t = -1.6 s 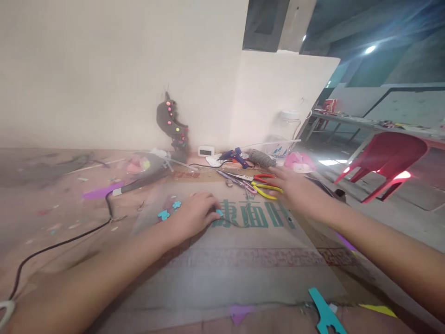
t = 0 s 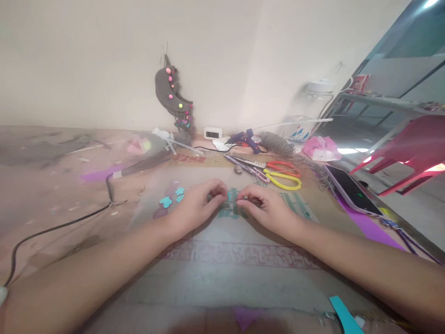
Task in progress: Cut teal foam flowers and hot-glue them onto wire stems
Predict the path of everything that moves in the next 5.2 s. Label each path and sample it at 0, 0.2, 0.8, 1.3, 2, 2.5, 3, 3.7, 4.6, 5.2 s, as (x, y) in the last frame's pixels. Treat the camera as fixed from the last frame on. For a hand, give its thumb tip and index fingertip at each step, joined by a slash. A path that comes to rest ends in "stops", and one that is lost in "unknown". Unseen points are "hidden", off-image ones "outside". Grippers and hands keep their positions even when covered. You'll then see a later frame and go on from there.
blue hot glue gun: (244, 139) (244, 139) (244, 139) (244, 139) (244, 139) (244, 139) (253, 150) (278, 181) (267, 198) (266, 198)
teal foam cutout on a thin stem: (230, 196) (229, 195) (233, 195) (231, 197) (233, 201) (231, 192) (228, 190) (224, 183) (225, 187) (223, 187)
left hand: (223, 196)/(226, 200) (218, 198)/(229, 204) (231, 202)/(229, 208) (232, 206)/(230, 210) (230, 198)/(225, 206) (228, 190)/(223, 200) (226, 189)/(223, 197) (223, 184)/(217, 195) (224, 185)/(215, 196) (219, 187)/(213, 195)
right hand: (238, 200)/(238, 204) (239, 201)/(238, 205) (240, 197)/(241, 205) (233, 205)/(230, 198) (235, 200)/(236, 205) (260, 149)/(260, 143) unknown

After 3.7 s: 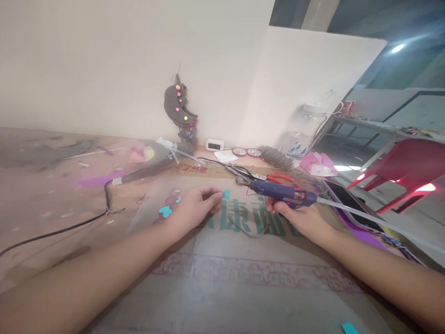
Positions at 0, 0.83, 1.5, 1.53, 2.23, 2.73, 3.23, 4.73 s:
blue hot glue gun: (282, 193) (271, 211) (270, 210) (269, 210) (269, 211) (269, 210) (269, 207) (240, 151)
right hand: (268, 201)/(271, 209) (257, 217)/(264, 219) (256, 217)/(266, 219) (256, 217)/(267, 219) (257, 218)/(272, 221) (256, 216)/(271, 219) (257, 214)/(270, 218) (243, 157)/(245, 154)

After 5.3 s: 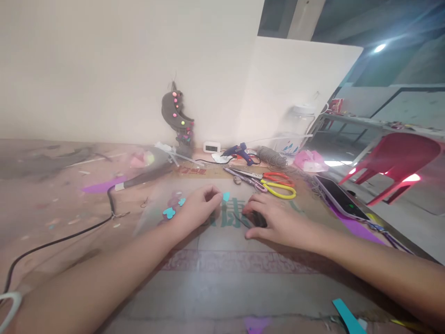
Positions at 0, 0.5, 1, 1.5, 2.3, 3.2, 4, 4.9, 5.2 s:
teal foam cutout on a thin stem: (226, 197) (228, 200) (224, 191) (237, 213) (241, 219) (228, 200) (234, 211) stops
left hand: (222, 197)/(219, 204) (224, 198)/(220, 207) (225, 190)/(220, 198) (237, 211)/(234, 218) (237, 216)/(234, 225) (227, 197)/(223, 206) (228, 208)/(226, 215) (234, 206)/(228, 218) (234, 208)/(230, 219)
right hand: (245, 233)/(247, 222) (248, 214)/(238, 211) (246, 206)/(242, 211) (244, 203)/(241, 206) (239, 206)/(238, 212) (247, 197)/(247, 203) (242, 206)/(240, 213) (239, 207)/(240, 213) (238, 208)/(239, 214)

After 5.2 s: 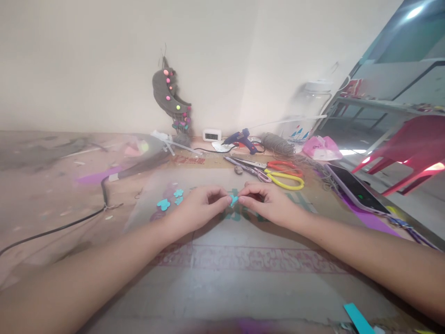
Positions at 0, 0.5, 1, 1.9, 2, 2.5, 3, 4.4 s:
left hand: (232, 200)/(228, 211) (231, 201)/(226, 201) (230, 205)/(229, 202) (230, 204)/(229, 201) (229, 204)/(229, 202) (228, 203)/(228, 203) (225, 206)/(226, 204) (235, 201)/(227, 213)

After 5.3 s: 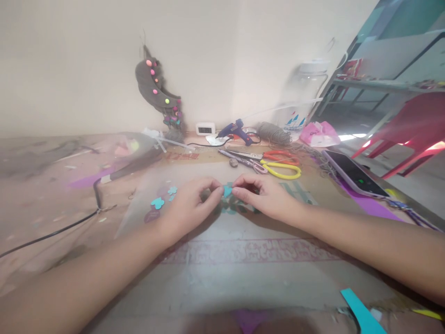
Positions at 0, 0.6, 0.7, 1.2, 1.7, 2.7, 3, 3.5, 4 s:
left hand: (223, 190)/(221, 199) (221, 187)/(219, 189) (224, 193)/(221, 191) (227, 199)/(227, 192) (225, 198)/(225, 196) (227, 193)/(221, 206) (222, 192)/(220, 203) (222, 190)/(219, 203) (225, 191)/(222, 206)

